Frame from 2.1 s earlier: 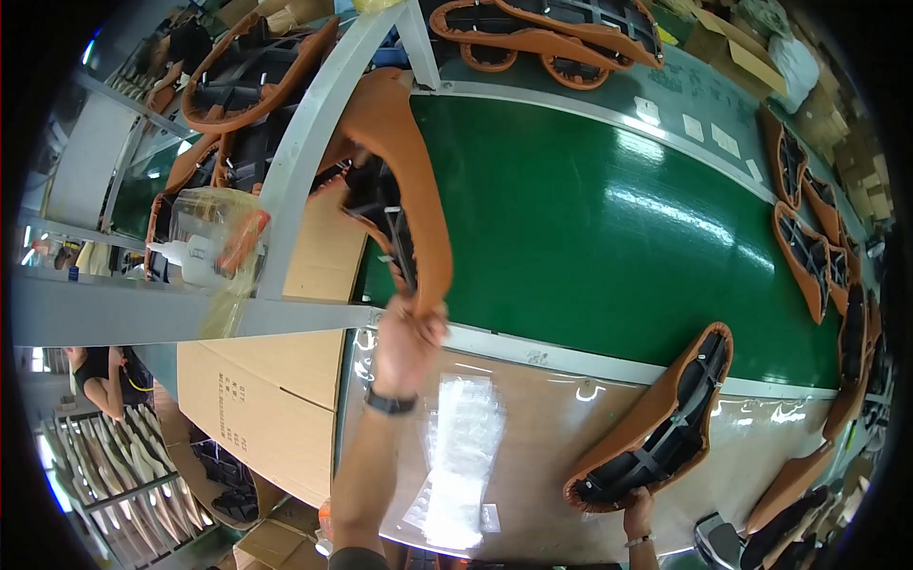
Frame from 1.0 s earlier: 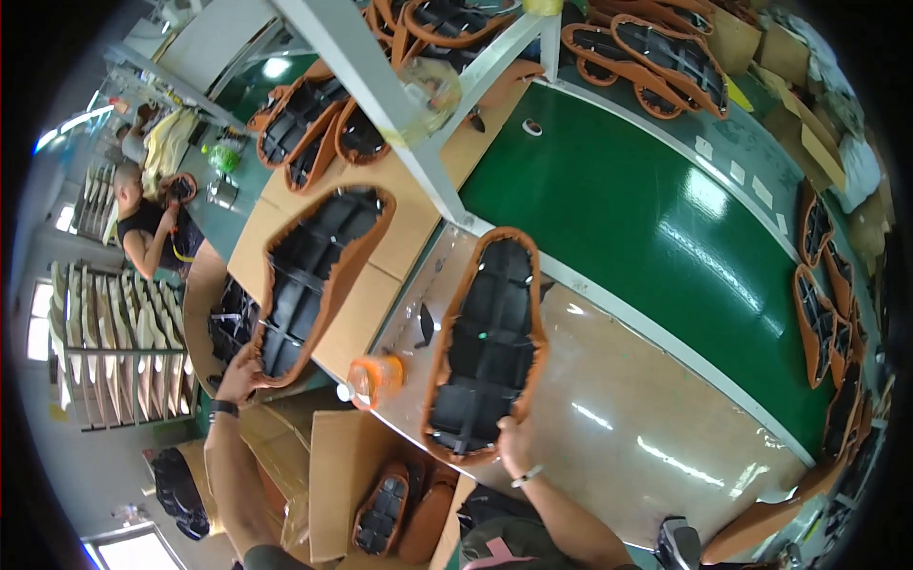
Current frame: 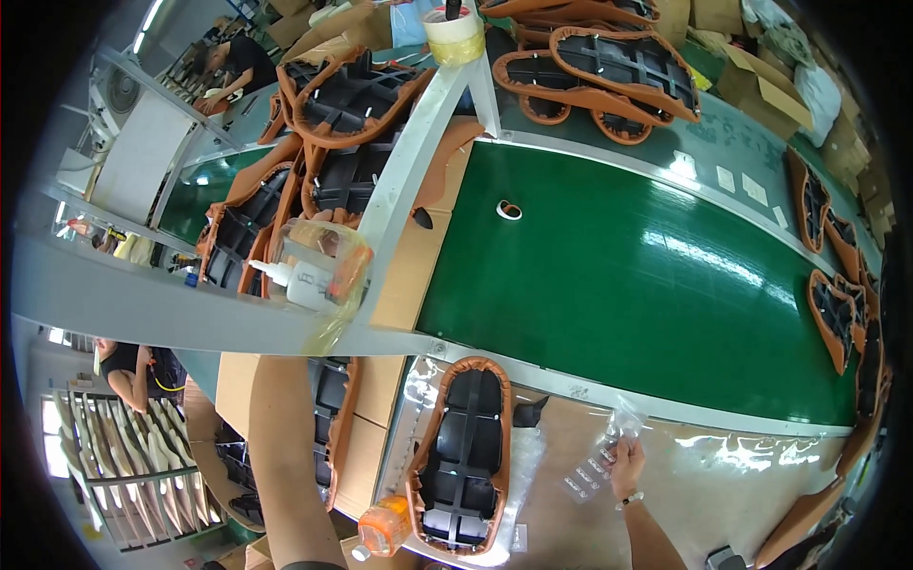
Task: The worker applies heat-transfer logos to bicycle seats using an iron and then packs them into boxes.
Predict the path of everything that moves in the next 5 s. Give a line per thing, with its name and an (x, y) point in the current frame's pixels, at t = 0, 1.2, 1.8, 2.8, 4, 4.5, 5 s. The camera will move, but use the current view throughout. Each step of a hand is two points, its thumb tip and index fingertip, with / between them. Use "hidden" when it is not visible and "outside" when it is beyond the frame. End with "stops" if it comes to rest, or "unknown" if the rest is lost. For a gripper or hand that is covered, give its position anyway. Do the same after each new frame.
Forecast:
brown bicycle seat with black base: (347, 177) (210, 439) (254, 413) (237, 440) stops
brown bicycle seat with black base: hidden hidden hidden (326, 206) (245, 405) (252, 421) (252, 421)
brown bicycle seat with black base: hidden hidden hidden hidden (373, 148) (373, 159) (391, 206)
left hand: (329, 242)/(343, 221) (186, 486)/(172, 472) (240, 454)/(252, 451) (356, 258)/(341, 226) (290, 424)/(264, 403) (343, 250)/(334, 242) (324, 303)/(318, 295)
right hand: (620, 437)/(617, 441) (626, 420)/(623, 418) (627, 429)/(623, 431) (624, 441)/(620, 446) (623, 427)/(618, 430) (624, 439)/(619, 443) (621, 437)/(616, 441)

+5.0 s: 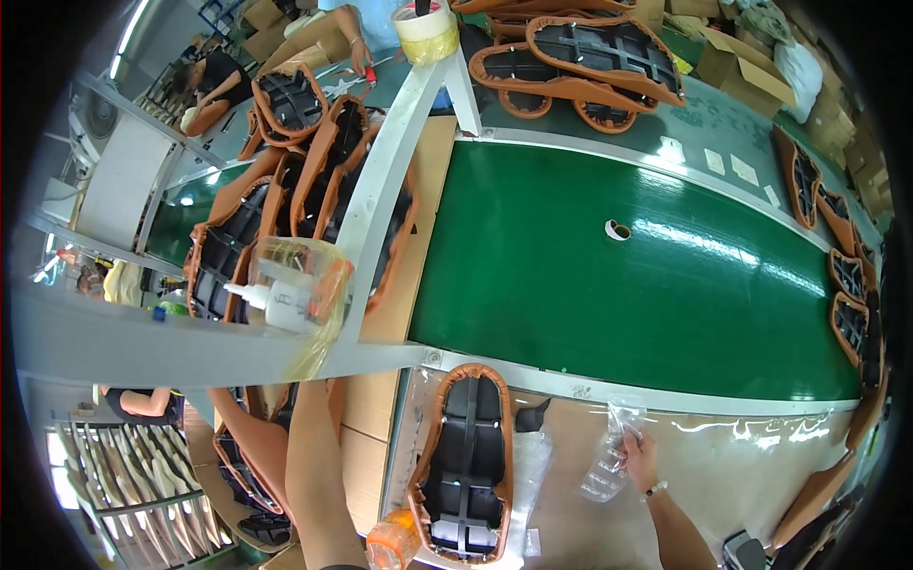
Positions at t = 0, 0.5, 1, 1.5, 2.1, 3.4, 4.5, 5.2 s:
brown bicycle seat with black base: (374, 214) (287, 469) (352, 473) outside stops
brown bicycle seat with black base: hidden hidden (323, 171) (323, 171) (336, 186) (614, 557) outside outside
clear logo transfer film strip: (612, 456) (612, 442) (609, 440) (617, 452) (616, 454) (643, 550) outside outside
left hand: (314, 318)/(308, 311) (262, 506)/(263, 492) (307, 534)/(297, 516) (292, 285)/(271, 265) (327, 264)/(317, 262) outside outside outside
right hand: (627, 433)/(623, 437) (627, 418)/(622, 420) (625, 415)/(619, 417) (629, 431)/(626, 435) (630, 438)/(625, 438) (645, 560)/(639, 558) outside outside

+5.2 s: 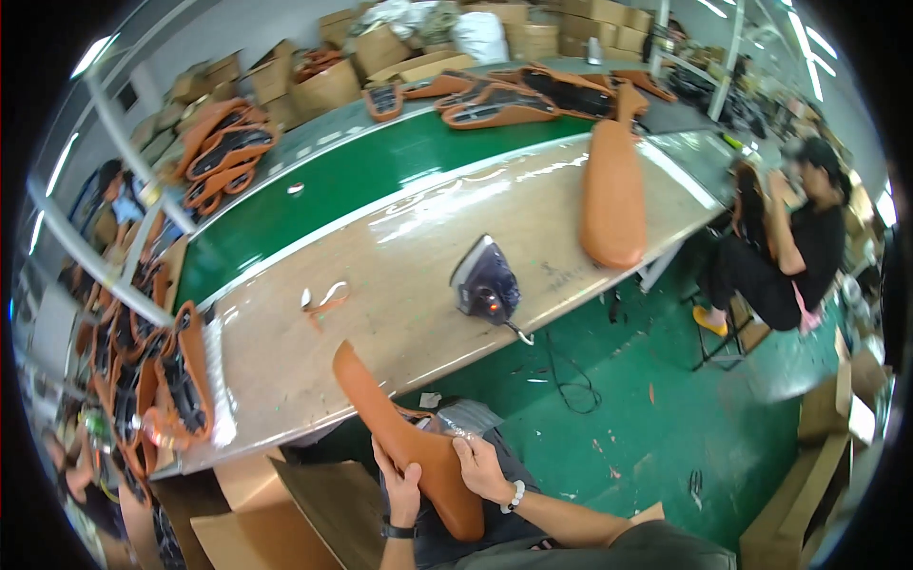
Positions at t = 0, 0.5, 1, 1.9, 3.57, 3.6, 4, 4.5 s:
brown bicycle seat with black base: (414, 445) (439, 462) (423, 457) (428, 446) (420, 436) stops
clear logo transfer film strip: (459, 423) (480, 445) (456, 418) (416, 388) (403, 385) stops
dark blue clothes iron: (486, 281) (486, 281) (486, 281) (486, 281) (447, 350) stops
left hand: (415, 462)/(376, 434) (445, 482)/(411, 455) (442, 475)/(374, 438) (412, 421)/(383, 375) (418, 415)/(387, 366) stops
right hand: (456, 439)/(452, 439) (488, 459)/(488, 470) (476, 401)/(450, 401) (437, 404)/(434, 403) (475, 377)/(481, 329) (473, 384)/(475, 337) (465, 404)/(474, 370) (468, 391)/(468, 366)

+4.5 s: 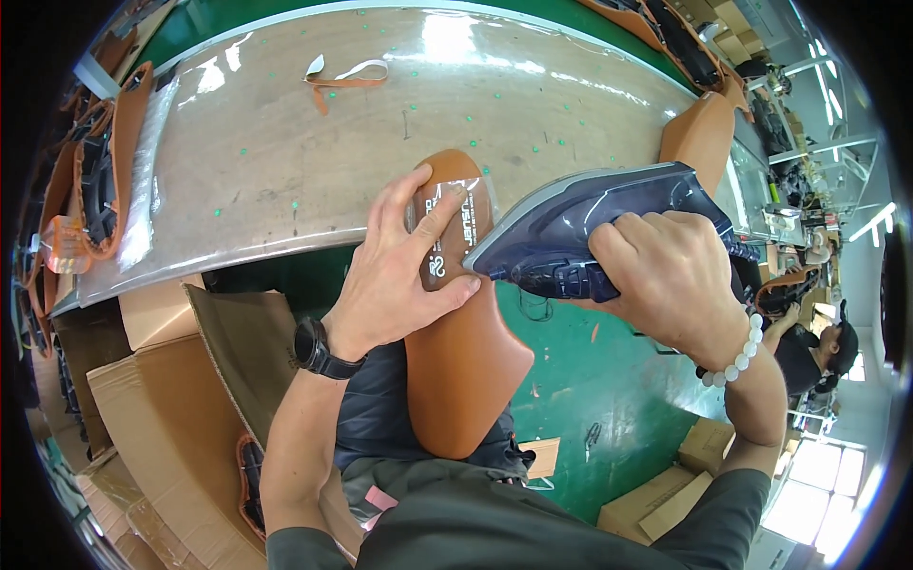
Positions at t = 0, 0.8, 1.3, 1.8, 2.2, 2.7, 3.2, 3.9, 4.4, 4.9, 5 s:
brown bicycle seat with black base: (459, 311) (460, 306) (474, 316) (478, 321) (479, 328) (381, 306) (401, 325) (401, 325) (403, 318) stops
clear logo transfer film strip: (451, 228) (465, 239) (465, 233) (456, 227) (602, 311) (455, 294) (533, 318) (449, 236) (444, 230) stops
dark blue clothes iron: (599, 232) (589, 184) (606, 132) (617, 159) stops
left hand: (466, 287)/(455, 193) (470, 286)/(454, 186) (469, 282)/(435, 177) (423, 231)/(401, 174) (511, 321)/(471, 252) (301, 232)/(320, 234) (357, 237)/(352, 252) (371, 277)/(382, 198) (394, 284)/(397, 191) (402, 283)/(403, 193) (405, 283)/(409, 193)
right hand: (590, 289)/(624, 260) (582, 242)/(623, 195) (590, 178)/(639, 147) (613, 203)/(647, 196) (594, 296)/(617, 287) (444, 343)/(426, 328) (527, 351)/(503, 335) (450, 252)/(435, 254) (443, 243)/(429, 244) (467, 243)/(464, 237) (564, 221)/(575, 217)

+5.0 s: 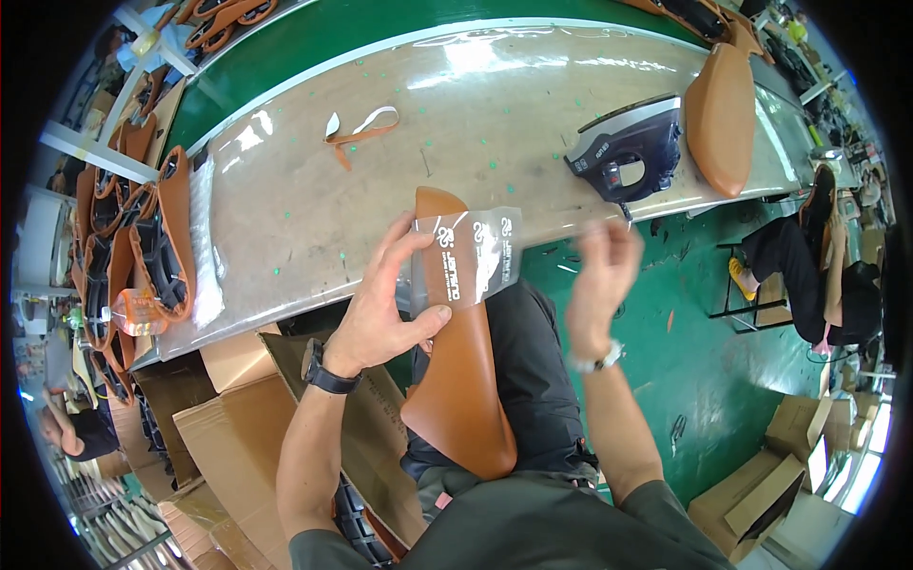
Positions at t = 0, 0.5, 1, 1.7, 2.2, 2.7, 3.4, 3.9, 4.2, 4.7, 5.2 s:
brown bicycle seat with black base: (456, 338) (459, 340) (462, 341) (462, 333) (460, 332) (462, 336) (471, 348) (434, 369) (212, 528) (398, 495) (348, 495)
clear logo transfer film strip: (462, 258) (456, 260) (451, 261) (450, 267) (459, 269) (467, 260) (376, 265) (595, 348) (555, 337) (496, 392) (445, 267)
dark blue clothes iron: (629, 150) (632, 149) (573, 254) (558, 233) (549, 212) (555, 177) (621, 154) stops
left hand: (441, 314)/(429, 235) (441, 311)/(427, 235) (446, 313)/(434, 234) (447, 316)/(434, 236) (448, 318)/(429, 227) (444, 314)/(416, 215) (465, 358)/(497, 346) (452, 419)/(432, 395) (209, 561)/(220, 537) (419, 499)/(410, 504) (244, 392)/(239, 389)
right hand: (588, 226)/(601, 219) (627, 156)/(643, 161) (585, 317)/(611, 280) (570, 289)/(604, 247) (558, 264)/(597, 217) (553, 219)/(598, 177) (503, 316)/(479, 282) (584, 334)/(579, 322) (544, 331)/(536, 309) (475, 354)/(474, 346) (458, 255)/(452, 253)

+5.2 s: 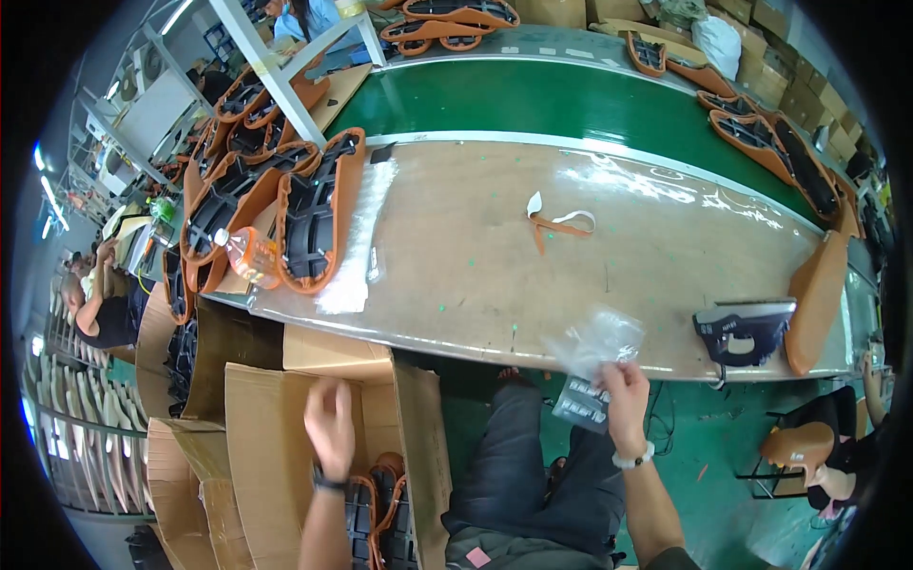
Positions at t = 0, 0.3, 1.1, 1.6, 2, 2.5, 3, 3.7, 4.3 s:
brown bicycle seat with black base: (318, 214) (318, 214) (434, 288) (554, 404) (448, 254) (449, 264) stops
brown bicycle seat with white logo: (796, 446) (796, 446) (796, 446) (796, 446) (796, 446) (796, 446) (779, 468) (771, 493) (757, 504)
clear logo transfer film strip: (592, 370) (567, 347) (605, 416) (655, 465) (635, 512) (668, 498) (728, 504) (748, 514) (725, 536)
left hand: (342, 392)/(335, 385) (334, 206)/(317, 202) (491, 417)/(476, 362) (488, 439)/(508, 429) (421, 311)/(398, 283) (595, 408)/(594, 382) (745, 468)/(760, 443) (714, 484)/(750, 471) (684, 507)/(725, 493)
right hand: (608, 365)/(601, 361) (567, 379)/(562, 374) (582, 450)/(575, 444) (626, 483)/(615, 473) (642, 502)/(630, 503) (683, 494)/(678, 489) (740, 508)/(739, 500) (757, 517)/(764, 511) (743, 537)/(748, 523)

